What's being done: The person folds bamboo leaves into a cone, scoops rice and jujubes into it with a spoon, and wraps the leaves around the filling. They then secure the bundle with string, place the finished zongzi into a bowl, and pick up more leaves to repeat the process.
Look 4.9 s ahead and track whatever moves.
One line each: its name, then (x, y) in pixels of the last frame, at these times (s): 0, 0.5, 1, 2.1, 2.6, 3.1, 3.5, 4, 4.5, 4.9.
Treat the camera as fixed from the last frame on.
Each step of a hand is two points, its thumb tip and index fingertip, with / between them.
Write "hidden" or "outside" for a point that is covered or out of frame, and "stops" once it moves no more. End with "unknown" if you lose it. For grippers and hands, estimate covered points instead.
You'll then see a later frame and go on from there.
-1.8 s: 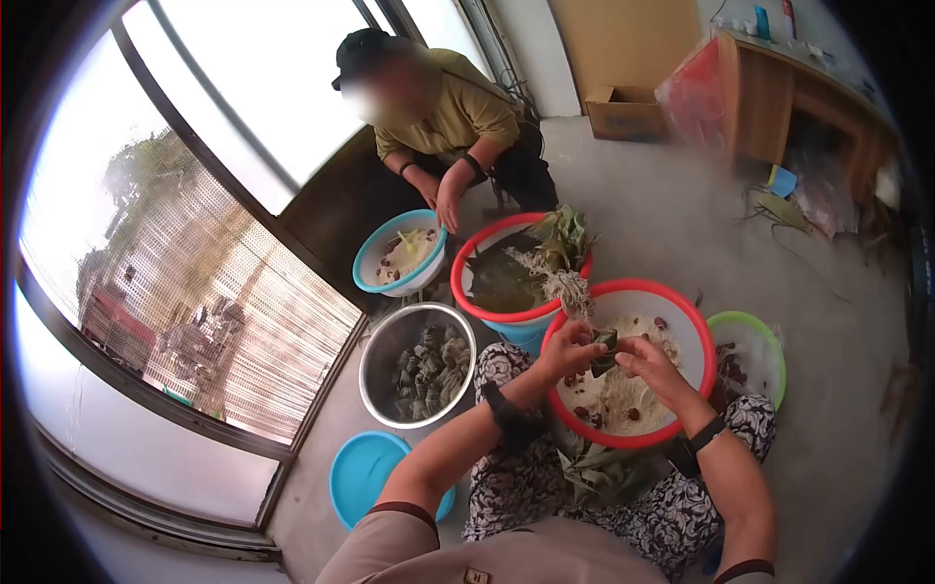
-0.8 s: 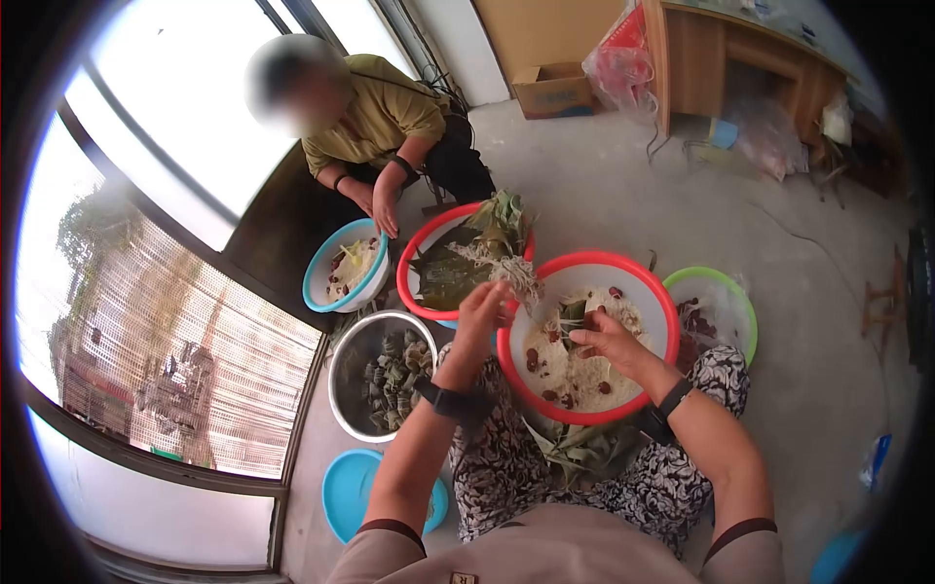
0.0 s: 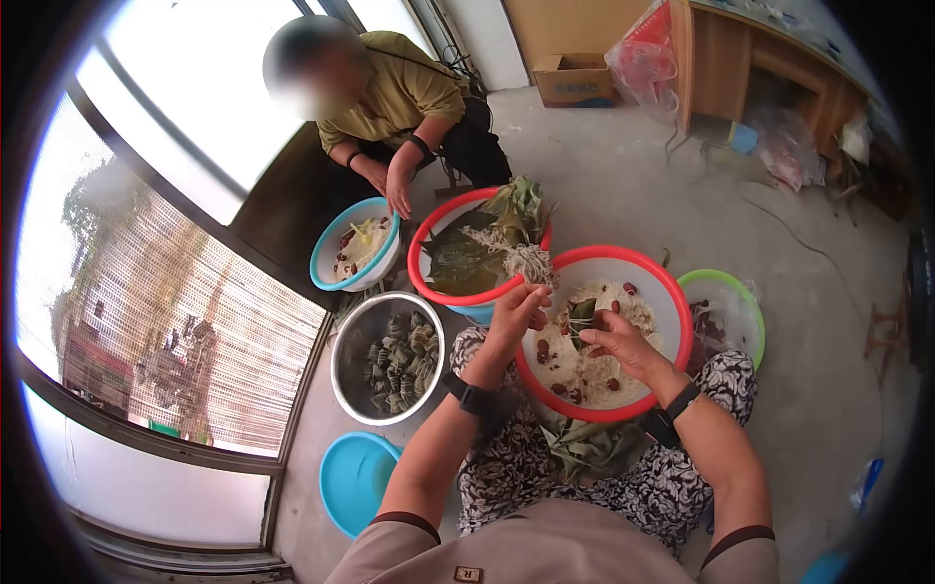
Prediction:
leaf-wrapped zongzi with string: (581, 320) (581, 321) (575, 322) (579, 315) (584, 298) (591, 291) (583, 299) (575, 301) stops
left hand: (542, 290)/(549, 292) (518, 275)/(526, 268) (565, 298)/(563, 283) (578, 316)/(574, 294) (639, 378)/(659, 349) (606, 338)/(611, 316) (551, 293)/(542, 275) (575, 313)/(567, 278) (574, 316)/(570, 293) (571, 308)/(568, 289)
right hand: (585, 331)/(582, 323) (584, 332)/(580, 324) (578, 335)/(575, 324) (580, 331)/(578, 315) (585, 317)/(587, 306) (594, 306)/(591, 298) (583, 310)/(583, 297) (576, 322)/(576, 296) (574, 325)/(568, 297) (575, 323)/(568, 300)

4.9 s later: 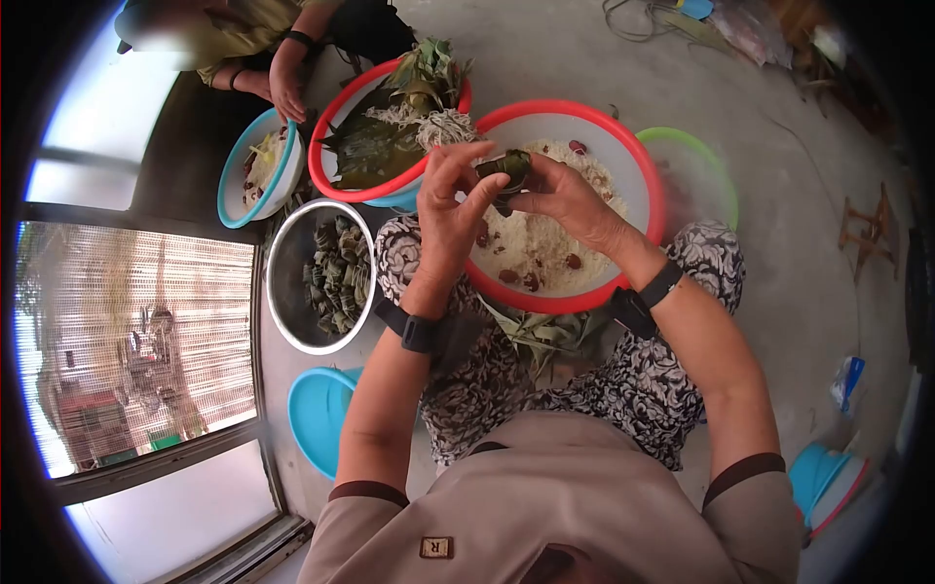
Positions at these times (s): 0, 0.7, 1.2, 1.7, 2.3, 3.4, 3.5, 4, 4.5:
leaf-wrapped zongzi with string: (507, 172) (483, 178) (485, 176) (344, 182) (314, 262) (287, 271) stops
left hand: (504, 181)/(496, 155) (500, 184)/(481, 158) (499, 178)/(485, 158) (318, 184)/(332, 177) (294, 266)/(305, 259) (268, 274)/(278, 270) stops
right hand: (513, 200)/(499, 170) (517, 181)/(506, 146) (510, 210)/(499, 170) (532, 179)/(523, 156) (529, 186)/(520, 169) (530, 191)/(520, 175) stops

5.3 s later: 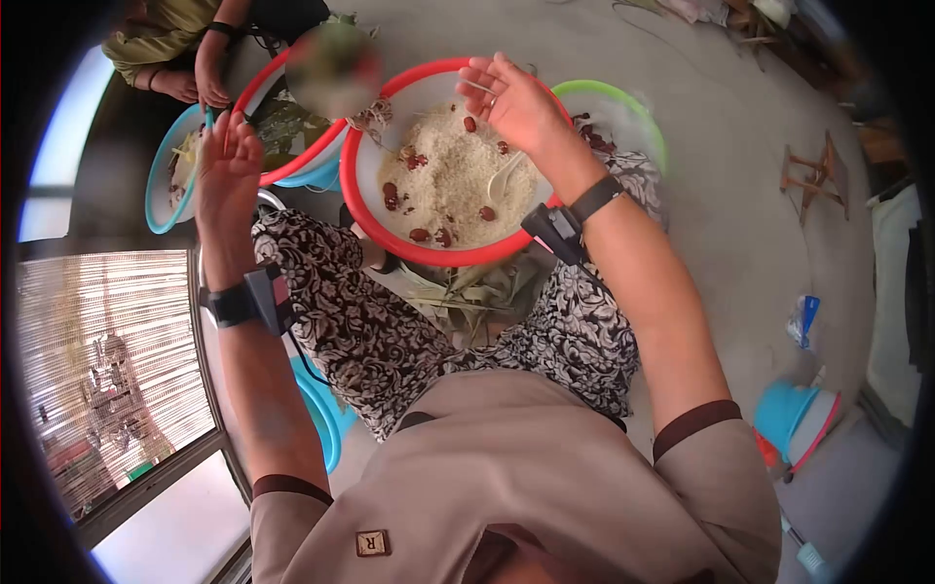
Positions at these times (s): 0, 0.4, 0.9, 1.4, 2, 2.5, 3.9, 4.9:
broad olive-green bamboo leaf: hidden hidden hidden hidden hidden hidden (271, 141) (376, 127)
left hand: (204, 137)/(226, 119) (433, 140)/(449, 137) (381, 111)/(384, 92) (335, 104)/(339, 92) (341, 129)/(343, 124) (447, 328)/(454, 320) (265, 164)/(262, 156) (429, 180)/(434, 166)
right hand: (496, 58)/(471, 70) (580, 36)/(541, 31) (533, 31)/(498, 40) (526, 36)/(492, 47) (530, 39)/(498, 48) (529, 46)/(506, 53) (504, 31)/(478, 42) (423, 118)/(403, 136)

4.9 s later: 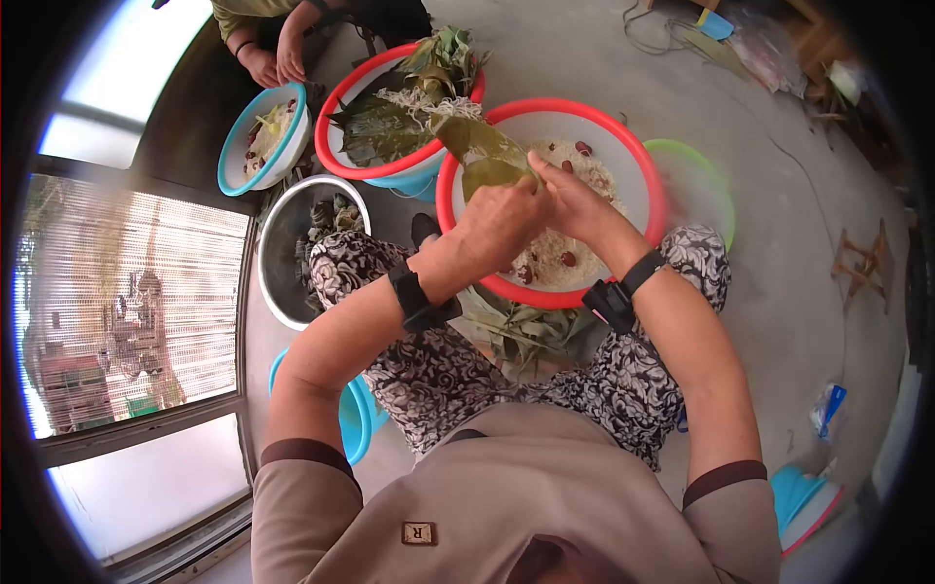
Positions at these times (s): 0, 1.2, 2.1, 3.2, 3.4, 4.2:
broad olive-green bamboo leaf: (486, 155) (539, 156) (532, 157) (528, 148) (527, 148) (555, 159)
dark green bamboo leaf: hidden (390, 132) (390, 140) (391, 147) (384, 137) (351, 104)
left hand: (529, 218)/(536, 206) (367, 164)/(369, 145) (369, 142)/(362, 140) (372, 131)/(372, 127) (364, 113)/(365, 111) (305, 91)/(305, 89)
right hand: (531, 157)/(508, 169) (562, 142)/(550, 131) (555, 143)/(543, 134) (551, 136)/(542, 124) (550, 136)/(540, 124) (578, 152)/(565, 136)

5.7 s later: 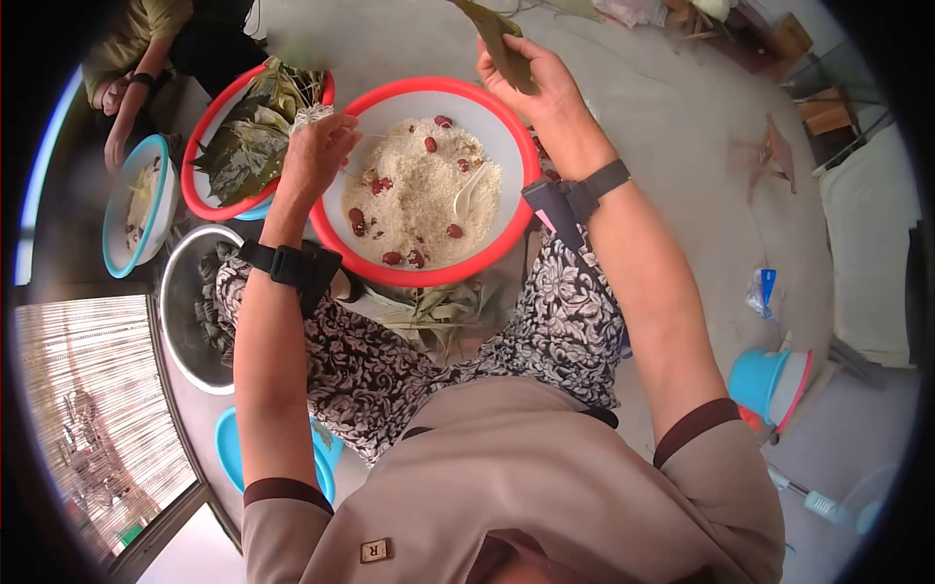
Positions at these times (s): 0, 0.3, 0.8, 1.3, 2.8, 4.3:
broad olive-green bamboo leaf: (497, 36) (491, 20) (447, 40) (403, 72) (446, 78) (435, 97)
left hand: (354, 136)/(354, 124) (407, 158)/(404, 156) (489, 203)/(501, 184) (482, 205)/(491, 201) (388, 132)/(376, 135) (292, 121)/(318, 133)
right hand: (505, 38)/(491, 33) (504, 15)/(488, 4) (470, 26)/(465, 13) (422, 46)/(421, 31) (495, 58)/(475, 44) (473, 109)/(460, 88)

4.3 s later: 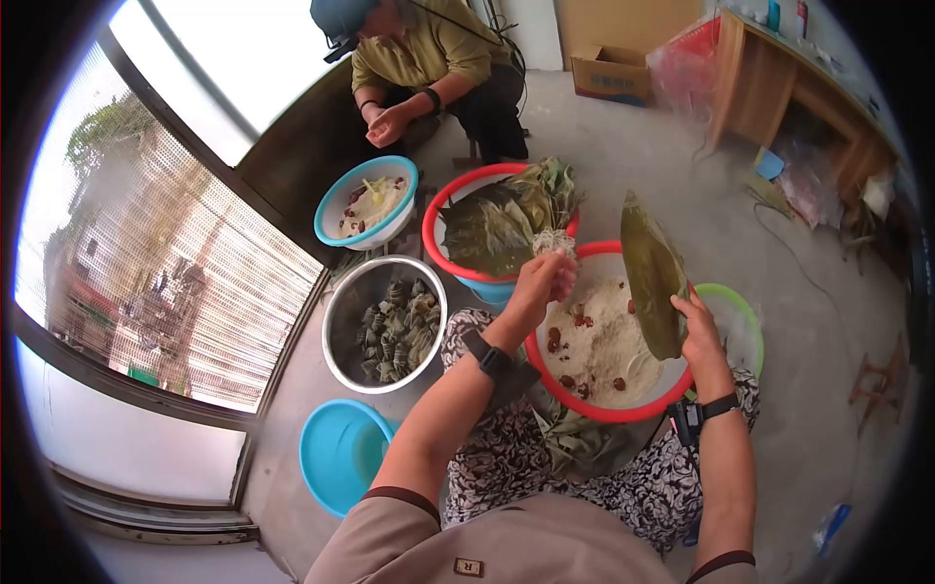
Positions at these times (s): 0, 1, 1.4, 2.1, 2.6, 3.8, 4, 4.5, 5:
broad olive-green bamboo leaf: (653, 276) (652, 279) (652, 279) (651, 280) (650, 280) (649, 283) (684, 263) (705, 262) (685, 284)
right hand: (675, 298)/(671, 275) (671, 301)/(668, 279) (672, 299)/(666, 280) (671, 300)/(666, 279) (670, 299)/(667, 278) (674, 295)/(671, 276) (704, 269)/(702, 253) (732, 248)/(736, 230) (709, 264)/(708, 255)

